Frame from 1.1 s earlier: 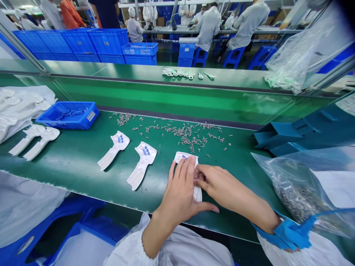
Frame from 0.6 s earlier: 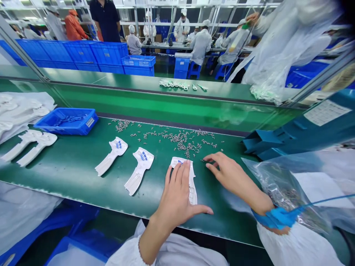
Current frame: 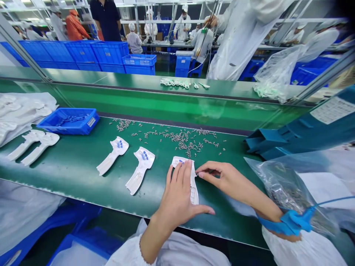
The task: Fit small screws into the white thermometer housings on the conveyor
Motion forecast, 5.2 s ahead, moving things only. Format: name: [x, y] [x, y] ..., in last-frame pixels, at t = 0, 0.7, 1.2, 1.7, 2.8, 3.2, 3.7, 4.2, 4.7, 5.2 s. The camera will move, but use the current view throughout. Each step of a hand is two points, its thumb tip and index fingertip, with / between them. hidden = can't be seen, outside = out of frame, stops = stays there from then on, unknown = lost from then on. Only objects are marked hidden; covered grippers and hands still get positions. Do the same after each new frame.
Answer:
white thermometer housing with blue buttons: [187, 171] [186, 170] [187, 169] [181, 177] [209, 104] [275, 116] stops
small metal screw: hidden hidden hidden hidden [211, 139] [207, 147] [209, 142] [204, 144] stops
left hand: [217, 217]/[192, 162] [217, 213]/[193, 163] [217, 216]/[192, 161] [183, 182]/[181, 162] [210, 127]/[214, 115] [206, 148]/[207, 146] [201, 142]/[203, 145] [203, 145]/[204, 147] [202, 144]/[201, 149] [202, 145]/[202, 146]
right hand: [200, 172]/[196, 175] [195, 185]/[199, 190] [194, 187]/[199, 183] [218, 145]/[215, 142] [214, 140]/[210, 140] [208, 145]/[202, 146] [210, 143]/[209, 142] [206, 145]/[202, 144] [208, 144]/[209, 142] [209, 146]/[209, 142]

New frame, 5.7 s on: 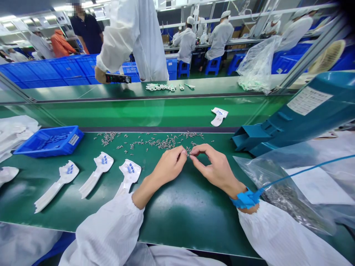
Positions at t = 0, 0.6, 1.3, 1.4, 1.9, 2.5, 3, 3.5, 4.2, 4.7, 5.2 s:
white thermometer housing with blue buttons: [128, 177] [128, 177] [128, 177] [128, 177] [135, 178] [153, 192] [153, 199] [152, 197] [150, 196] [149, 197] [146, 199]
left hand: [186, 151]/[186, 161] [190, 156]/[192, 156] [187, 155]/[187, 161] [186, 156]/[186, 160] [143, 196]/[137, 167] [173, 238]/[151, 179] [170, 246]/[141, 181] [175, 235]/[150, 182] [173, 233]/[149, 183] [172, 231]/[150, 182] [171, 225]/[151, 182]
right hand: [193, 157]/[192, 154] [194, 153]/[196, 148] [197, 149]/[193, 147] [197, 149]/[193, 148] [189, 163]/[191, 161] [165, 199]/[169, 199] [152, 210]/[155, 217] [153, 207]/[154, 214] [183, 169]/[181, 167] [184, 171]/[182, 171] [157, 209]/[155, 215]

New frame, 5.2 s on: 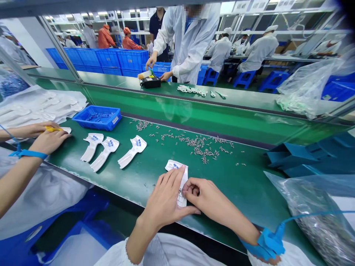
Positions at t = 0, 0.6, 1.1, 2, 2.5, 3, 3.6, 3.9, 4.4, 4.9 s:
white thermometer housing with blue buttons: [180, 180] [177, 180] [180, 179] [236, 120] [225, 108] [244, 118] stops
white thermometer housing with blue buttons: [133, 151] [133, 151] [133, 151] [133, 151] [133, 151] [136, 149] [183, 171] [184, 171] [184, 169] [185, 168]
small metal screw: hidden hidden hidden hidden hidden hidden [202, 177] [194, 182] hidden hidden
left hand: [199, 209]/[187, 168] [198, 209]/[186, 167] [194, 208]/[184, 166] [204, 132]/[196, 114] [215, 119]/[210, 113] [135, 168]/[134, 156] [190, 193]/[187, 172] [189, 186]/[187, 171] [210, 199]/[190, 157] [209, 204]/[189, 158]
right hand: [187, 192]/[185, 197] [187, 192]/[187, 198] [185, 190]/[186, 186] [234, 153]/[231, 151] [235, 165]/[229, 162] [230, 160]/[229, 160] [206, 175]/[203, 173] [194, 181]/[192, 177] [193, 176]/[190, 170] [190, 174]/[188, 170]

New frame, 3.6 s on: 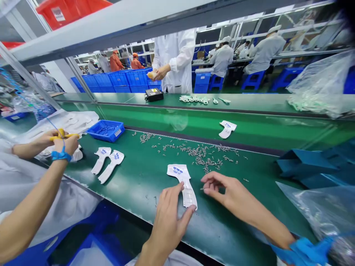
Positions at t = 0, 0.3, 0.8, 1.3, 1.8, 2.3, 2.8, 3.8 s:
small metal screw: [202, 189] [192, 194] hidden hidden hidden hidden hidden hidden
left hand: [190, 206]/[186, 184] [188, 198]/[185, 182] [213, 213]/[189, 168] [212, 219]/[188, 169] [211, 216]/[189, 169] [211, 217]/[189, 169] [195, 195]/[186, 171] [209, 210]/[190, 169]
right hand: [206, 187]/[203, 184] [190, 193]/[189, 189] [193, 188]/[190, 181] [190, 186]/[187, 181] [191, 187]/[191, 181] [244, 178]/[242, 180] [193, 183]/[195, 184] [194, 188]/[199, 192]

